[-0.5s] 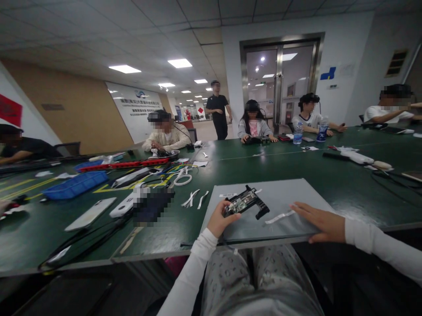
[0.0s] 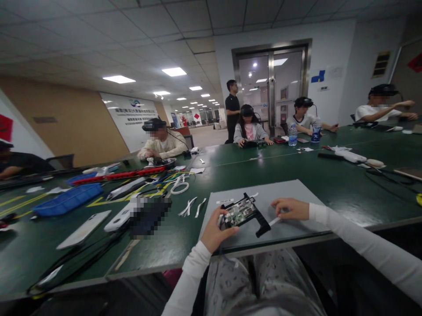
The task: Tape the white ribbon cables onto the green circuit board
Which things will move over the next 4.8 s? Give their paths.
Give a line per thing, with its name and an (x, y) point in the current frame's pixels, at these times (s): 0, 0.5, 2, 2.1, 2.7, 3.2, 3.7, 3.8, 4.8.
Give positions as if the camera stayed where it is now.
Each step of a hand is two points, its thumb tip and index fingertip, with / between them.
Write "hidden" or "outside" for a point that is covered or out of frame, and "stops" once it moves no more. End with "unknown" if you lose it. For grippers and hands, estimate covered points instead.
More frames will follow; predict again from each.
green circuit board in black frame: (240, 212) (252, 224) (258, 214) (260, 211) (253, 203) (248, 200) (246, 196) stops
large gray panel: (277, 211) (277, 211) (277, 211) (277, 211) (267, 215) (260, 213) stops
white tape strip: (272, 222) (278, 197) (260, 176) (263, 176) (259, 178) (254, 179) (250, 178) (252, 177) (260, 185)
white tape strip: (253, 196) (253, 196) (267, 159) (272, 161) (269, 165) (264, 167) (256, 166) (259, 165) (268, 171)
left hand: (236, 229)/(229, 215) (246, 241)/(239, 220) (254, 229)/(248, 210) (254, 225)/(249, 208) (251, 215)/(243, 195) (247, 209)/(240, 193) (246, 204)/(238, 192) (246, 204)/(239, 192) unknown
right hand: (280, 218)/(278, 217) (286, 203)/(286, 202) (265, 178)/(268, 160) (268, 179)/(271, 161) (264, 184)/(268, 168) (259, 184)/(262, 172) (254, 183)/(257, 170) (255, 183)/(258, 169) (264, 187)/(268, 176)

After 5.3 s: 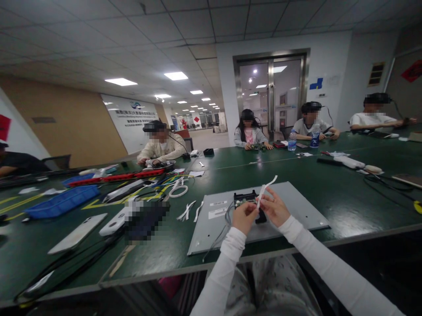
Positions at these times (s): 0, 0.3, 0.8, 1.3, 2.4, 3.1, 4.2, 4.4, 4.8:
white tape strip: (260, 198) (260, 204) (260, 212) (263, 213) (262, 214) (261, 215) stops
white tape strip: (270, 183) (276, 181) (275, 183) (271, 184) (268, 185) (267, 186) (274, 196) (243, 190) (228, 198)
left hand: (258, 210)/(258, 209) (253, 210)/(255, 209) (252, 214)/(254, 212) (253, 216)/(256, 215) (254, 221)/(259, 218) (254, 221)/(259, 219) (242, 216)/(246, 210) (237, 205)/(236, 193) (224, 197)/(225, 196)
right hand: (264, 202)/(267, 189) (265, 203)/(273, 186) (271, 207)/(276, 189) (270, 210)/(274, 192) (270, 212)/(272, 194) (271, 213)/(272, 195) (274, 204)/(271, 197) (259, 202)/(255, 200) (238, 204)/(233, 201)

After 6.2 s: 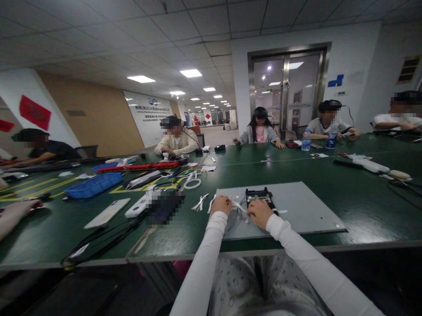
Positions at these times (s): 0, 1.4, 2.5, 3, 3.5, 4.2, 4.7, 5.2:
left hand: (231, 200)/(230, 202) (224, 199)/(223, 195) (179, 204)/(165, 202) unknown

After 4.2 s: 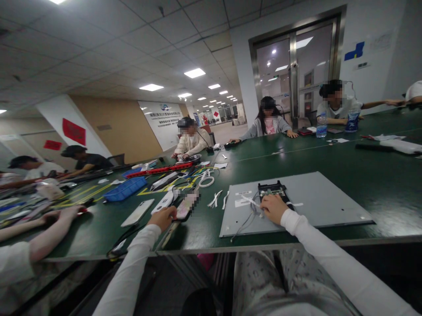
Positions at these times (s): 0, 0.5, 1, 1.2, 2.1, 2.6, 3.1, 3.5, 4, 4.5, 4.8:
left hand: (170, 218)/(177, 217) (170, 218)/(177, 214) (188, 200)/(189, 198) (205, 194)/(208, 188) (251, 203)/(253, 199) (251, 204)/(253, 200) (250, 204)/(251, 200) (250, 204)/(247, 198) stops

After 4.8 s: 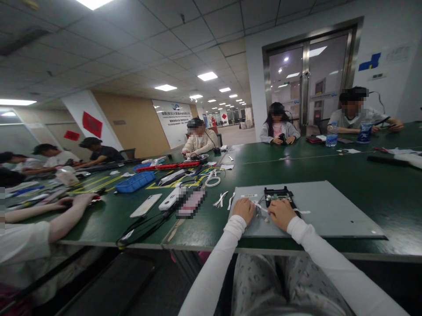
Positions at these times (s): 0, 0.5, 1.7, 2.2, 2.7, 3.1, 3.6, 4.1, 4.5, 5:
white tape strip: (231, 202) (234, 194) (231, 194) (232, 191) (239, 179) (243, 178) (247, 183) (261, 186) (269, 183) (267, 187)
left hand: (253, 204)/(253, 203) (241, 202)/(235, 198) (230, 205)/(230, 199) (230, 199)/(232, 195) (239, 190)/(239, 183) (243, 188)/(244, 184) (246, 191)/(247, 187) (257, 192)/(259, 189) (264, 190)/(267, 188) (260, 192)/(263, 187)
right hand: (271, 212)/(270, 215) (271, 213)/(270, 216) (271, 213)/(269, 216) (271, 213)/(269, 216) (279, 202)/(273, 201) (306, 189)/(306, 184) (299, 188)/(302, 181) (297, 190)/(298, 182) (272, 179)/(271, 176) (272, 184)/(271, 180)

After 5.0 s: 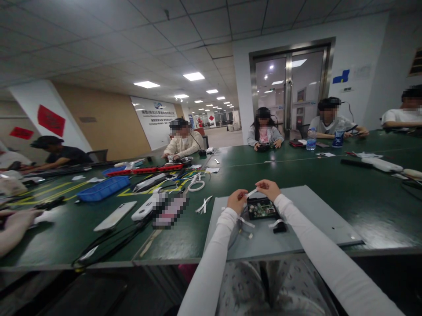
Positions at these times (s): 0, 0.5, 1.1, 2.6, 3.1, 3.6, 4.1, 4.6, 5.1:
white tape strip: (252, 192) (251, 195) (249, 199) stops
left hand: (245, 198)/(248, 193) (242, 201)/(244, 197) (241, 204)/(244, 201) (241, 207)/(244, 206) (242, 207)/(244, 207) (242, 207)/(245, 208) (240, 208)/(245, 209) (239, 208)/(244, 210) (242, 207)/(247, 207)
right hand: (257, 189)/(256, 185) (258, 191)/(258, 189) (261, 196)/(256, 195) (258, 201)/(254, 199) stops

